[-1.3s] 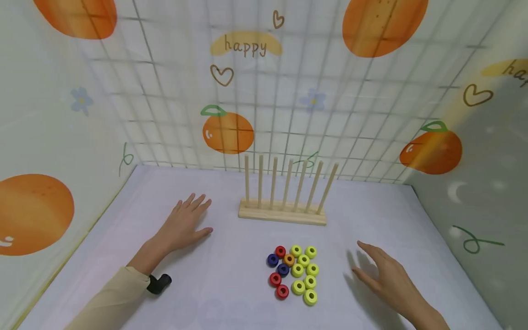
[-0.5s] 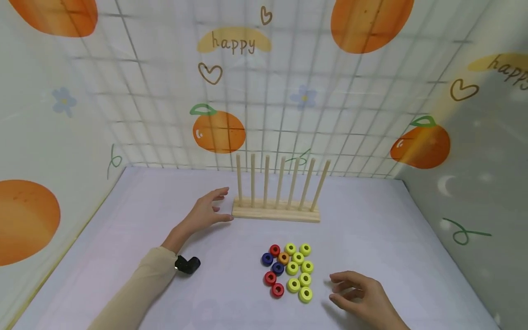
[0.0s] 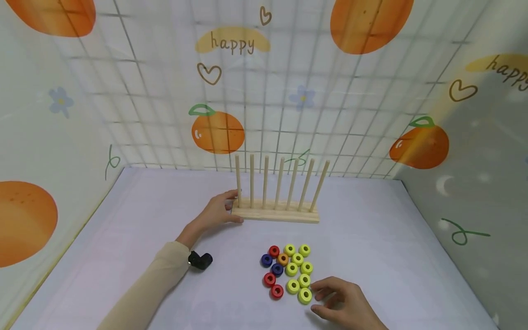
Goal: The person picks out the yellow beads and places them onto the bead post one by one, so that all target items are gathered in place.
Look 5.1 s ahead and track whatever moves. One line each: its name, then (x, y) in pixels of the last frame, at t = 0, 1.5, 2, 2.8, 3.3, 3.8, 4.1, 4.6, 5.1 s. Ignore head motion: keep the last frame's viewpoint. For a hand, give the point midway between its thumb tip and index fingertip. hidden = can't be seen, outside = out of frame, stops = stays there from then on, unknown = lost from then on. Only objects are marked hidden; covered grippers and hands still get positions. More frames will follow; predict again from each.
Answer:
yellow ring bead: (304, 296) (311, 293) (327, 276) (337, 244) (337, 222) (337, 201) (338, 188) (334, 171) (332, 161)
right hand: (308, 296) (306, 293) (323, 276) (333, 245) (333, 223) (334, 202) (335, 190) (331, 171) (330, 161)

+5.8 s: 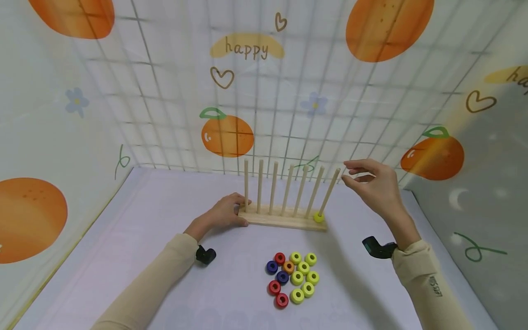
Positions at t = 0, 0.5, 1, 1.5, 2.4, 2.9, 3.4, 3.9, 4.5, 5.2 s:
yellow ring bead: (311, 258) (311, 258) (311, 258) (311, 258) (311, 258) (311, 258) (311, 258) (311, 259) (318, 257) (332, 246)
right hand: (343, 170) (351, 177) (357, 195) (348, 221) (326, 255) (314, 258) (307, 259) (306, 259) (314, 257) (328, 245)

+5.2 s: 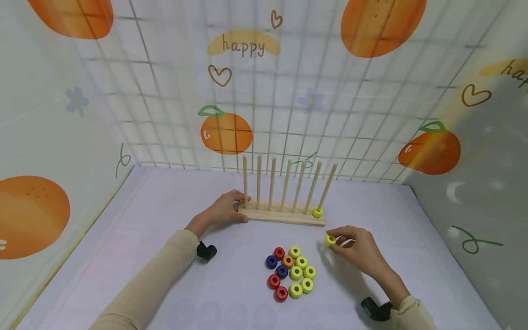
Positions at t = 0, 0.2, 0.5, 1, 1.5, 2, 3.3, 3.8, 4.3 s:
yellow ring bead: (330, 240) (335, 235) (341, 223) (345, 209) (349, 186) (346, 170) (319, 208) stops
right hand: (326, 240) (331, 235) (337, 225) (340, 209) (345, 185) (342, 170) (335, 167) (345, 177) (352, 200)

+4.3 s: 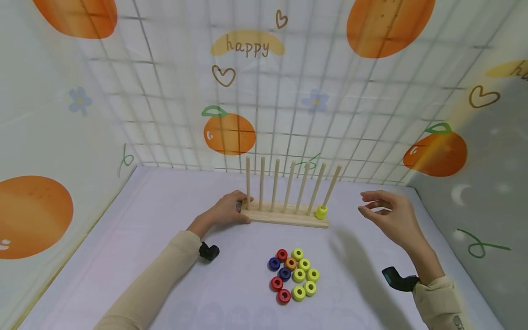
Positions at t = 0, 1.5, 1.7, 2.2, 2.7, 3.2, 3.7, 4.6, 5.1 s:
yellow ring bead: (313, 274) (313, 274) (313, 274) (311, 274) (310, 274) (309, 275) (312, 276) (320, 270) (324, 268)
right hand: (357, 202) (328, 257) (324, 260) (310, 270) (308, 274) (305, 273) (305, 274) (314, 271) (318, 269)

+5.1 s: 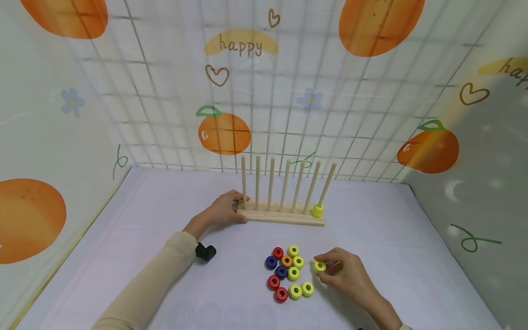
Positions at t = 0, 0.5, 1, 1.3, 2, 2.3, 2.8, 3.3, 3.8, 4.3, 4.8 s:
yellow ring bead: (319, 266) (330, 258) (339, 244) (344, 233) (351, 202) (349, 192) (346, 173) (342, 163) (336, 161) (319, 204) (319, 204)
right hand: (314, 267) (325, 257) (333, 243) (339, 231) (346, 202) (344, 192) (341, 174) (337, 163) (331, 161) (332, 164) (343, 171)

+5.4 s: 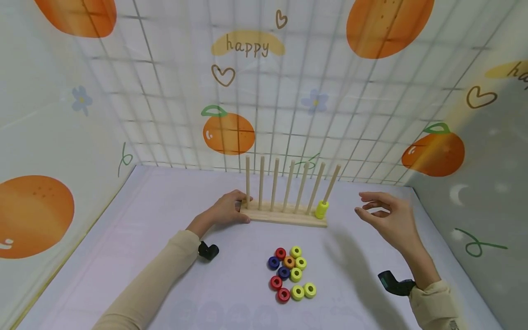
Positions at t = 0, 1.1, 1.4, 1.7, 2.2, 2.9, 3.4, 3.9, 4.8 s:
yellow ring bead: (309, 290) (309, 290) (309, 290) (309, 290) (309, 290) (309, 290) (310, 290) (311, 290) (330, 275)
right hand: (354, 203) (345, 252) (342, 260) (335, 267) (326, 275) (308, 288) (304, 289) (304, 289) (324, 274)

